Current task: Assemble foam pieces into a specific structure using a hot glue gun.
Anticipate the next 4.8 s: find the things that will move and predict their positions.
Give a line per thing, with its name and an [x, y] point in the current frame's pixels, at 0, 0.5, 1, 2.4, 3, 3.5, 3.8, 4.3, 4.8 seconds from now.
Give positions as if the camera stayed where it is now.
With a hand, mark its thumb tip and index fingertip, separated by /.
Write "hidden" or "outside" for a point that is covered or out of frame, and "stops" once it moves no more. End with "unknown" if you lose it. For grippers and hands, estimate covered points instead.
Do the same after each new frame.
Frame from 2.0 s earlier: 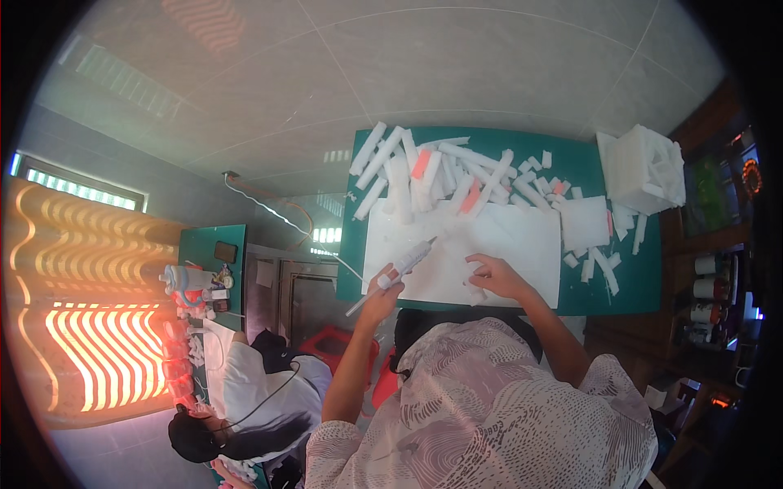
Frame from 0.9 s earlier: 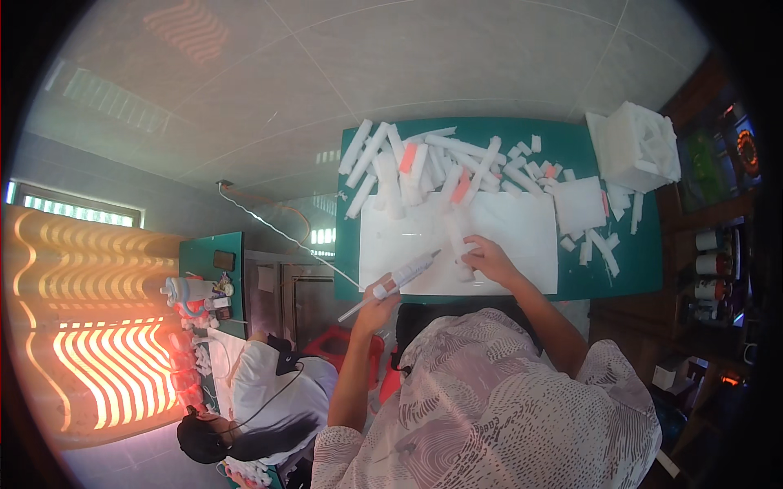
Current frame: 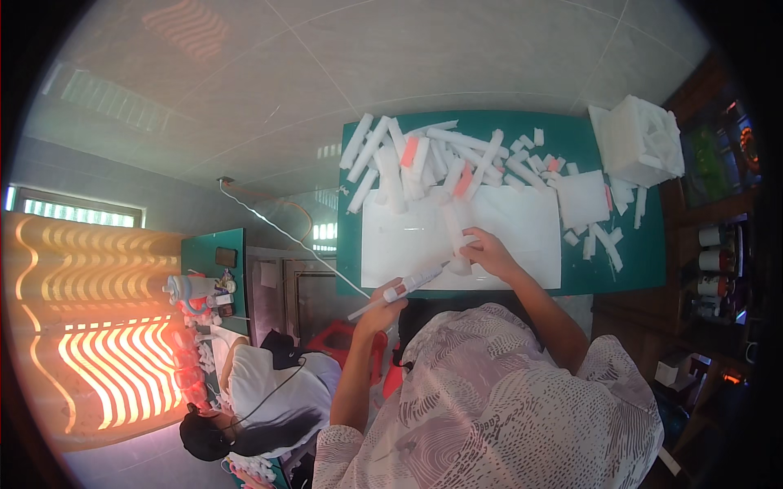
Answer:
white hot glue gun: [412, 281] [382, 244] [391, 235] stops
white rectangular foam frame: [458, 235] [467, 227] [474, 232] [457, 247] [444, 248] [439, 240] [446, 239] [450, 248] [451, 249]
left hand: [403, 303]/[408, 292] [381, 264]/[377, 248] [425, 279]/[417, 253] [423, 260]/[417, 242] [432, 268]/[429, 247] [420, 266]/[410, 251] [409, 277]/[394, 255] [412, 284]/[402, 262] [411, 284]/[401, 259]
right hand: [462, 251]/[460, 238] [469, 244]/[469, 237] [476, 245]/[476, 241] [500, 250]/[496, 228] [465, 266]/[448, 250] [460, 267]/[446, 247] [491, 254]/[499, 206] [497, 261]/[490, 231] [499, 260]/[493, 230]

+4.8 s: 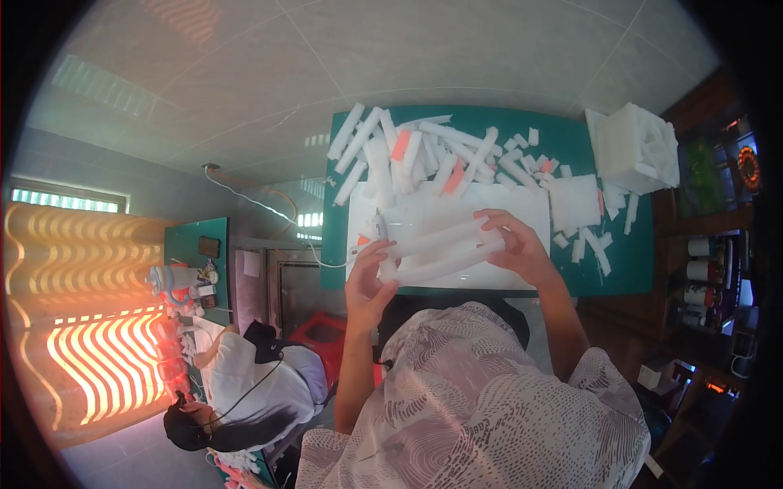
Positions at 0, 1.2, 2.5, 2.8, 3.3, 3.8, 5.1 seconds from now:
left hand: [398, 283]/[389, 258] [403, 291]/[394, 255] [405, 282]/[377, 244] [408, 288]/[381, 247] [411, 285]/[381, 244] [411, 291]/[378, 247] [405, 248]/[400, 233]
right hand: [489, 262]/[485, 232] [497, 254]/[483, 212] [494, 263]/[494, 206] [498, 268]/[506, 203] [504, 262]/[515, 197] [499, 267]/[508, 206] [491, 225]/[482, 223]

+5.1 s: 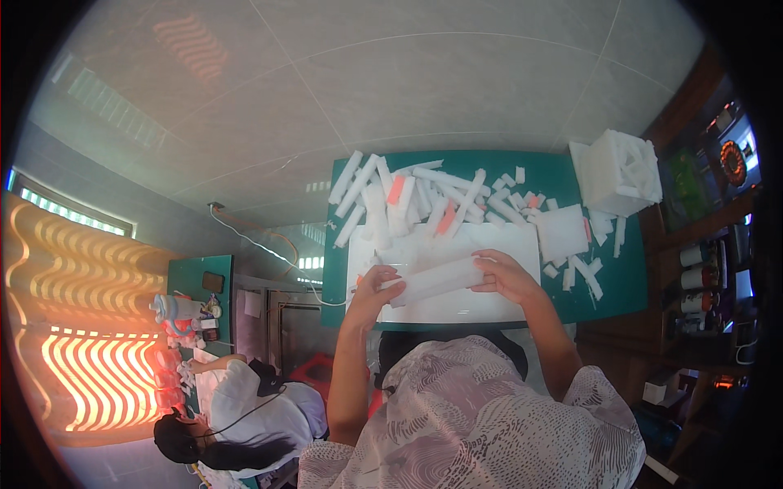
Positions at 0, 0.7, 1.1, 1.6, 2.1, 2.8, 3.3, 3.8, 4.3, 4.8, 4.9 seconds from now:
white rectangular foam frame: [437, 279] [431, 276] [422, 282] [417, 294] [419, 291] [423, 289] [430, 288] [428, 292] [467, 246] [513, 211] [514, 212]
left hand: [401, 284]/[396, 271] [383, 272]/[395, 270] [404, 312]/[386, 272] [398, 319]/[383, 286] [400, 316]/[385, 285] [404, 313]/[389, 285] [404, 320]/[384, 276] [402, 320]/[387, 284] [383, 313]/[361, 276] [394, 287]/[389, 260] [396, 287]/[392, 260]
right hand: [479, 259]/[472, 258] [473, 283]/[469, 248] [474, 292]/[465, 252] [470, 297]/[465, 265] [472, 293]/[467, 262] [474, 291]/[471, 260] [481, 291]/[475, 252] [480, 295]/[475, 261] [504, 267]/[503, 239] [530, 251]/[494, 257] [528, 254]/[501, 259]

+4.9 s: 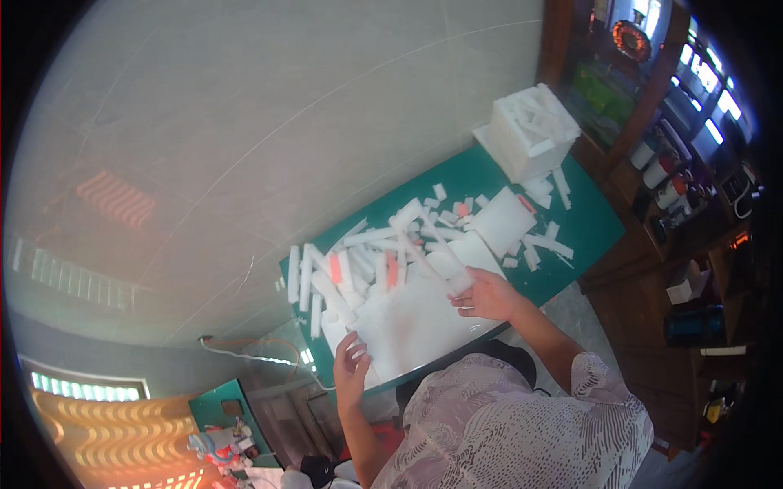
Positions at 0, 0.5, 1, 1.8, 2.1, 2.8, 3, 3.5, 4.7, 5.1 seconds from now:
white rectangular foam frame: [431, 246] [535, 119] stops
left hand: [368, 358]/[354, 337] [365, 360]/[356, 345] [399, 358]/[398, 347] [549, 375]/[559, 371] [531, 375]/[545, 364] [532, 411]/[554, 401] [517, 430]/[539, 421] outside [676, 324]/[676, 319] [597, 350]/[595, 340]
right hand: [468, 271]/[448, 286] [539, 148]/[556, 147] [511, 243]/[525, 234] [398, 361]/[395, 359] [395, 362]/[393, 358] [403, 345]/[404, 339] [403, 342]/[404, 336] [415, 354]/[417, 349] [492, 322]/[492, 318] [474, 316]/[474, 313]

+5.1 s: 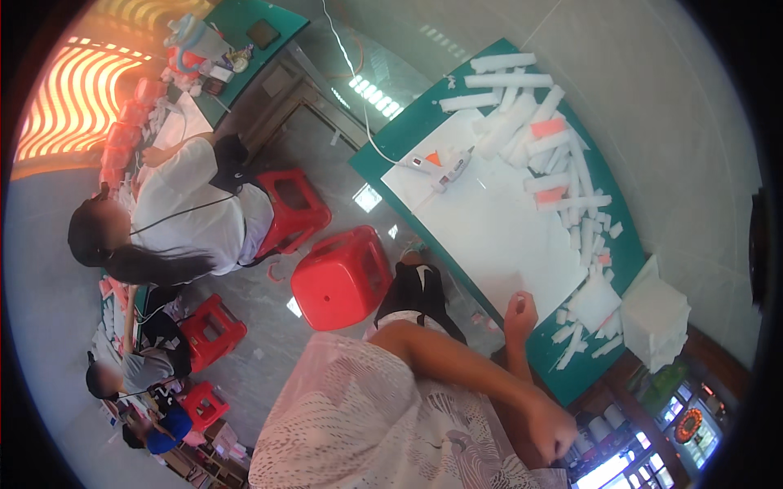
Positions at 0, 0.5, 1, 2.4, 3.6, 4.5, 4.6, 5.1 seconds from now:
red plastic stool: [340, 279] [343, 270] [349, 276] hidden [412, 255] stops
left hand: [539, 459]/[541, 450] [358, 302]/[356, 299] [369, 294]/[373, 280] [361, 256]/[363, 247] [363, 210]/[366, 206] [418, 222]/[415, 200] [417, 221]/[415, 200] [406, 213]/[402, 193]
right hand: [515, 296]/[517, 295] [514, 325]/[522, 320] [515, 333]/[523, 333] [487, 334]/[494, 339] [507, 310]/[513, 314] stops

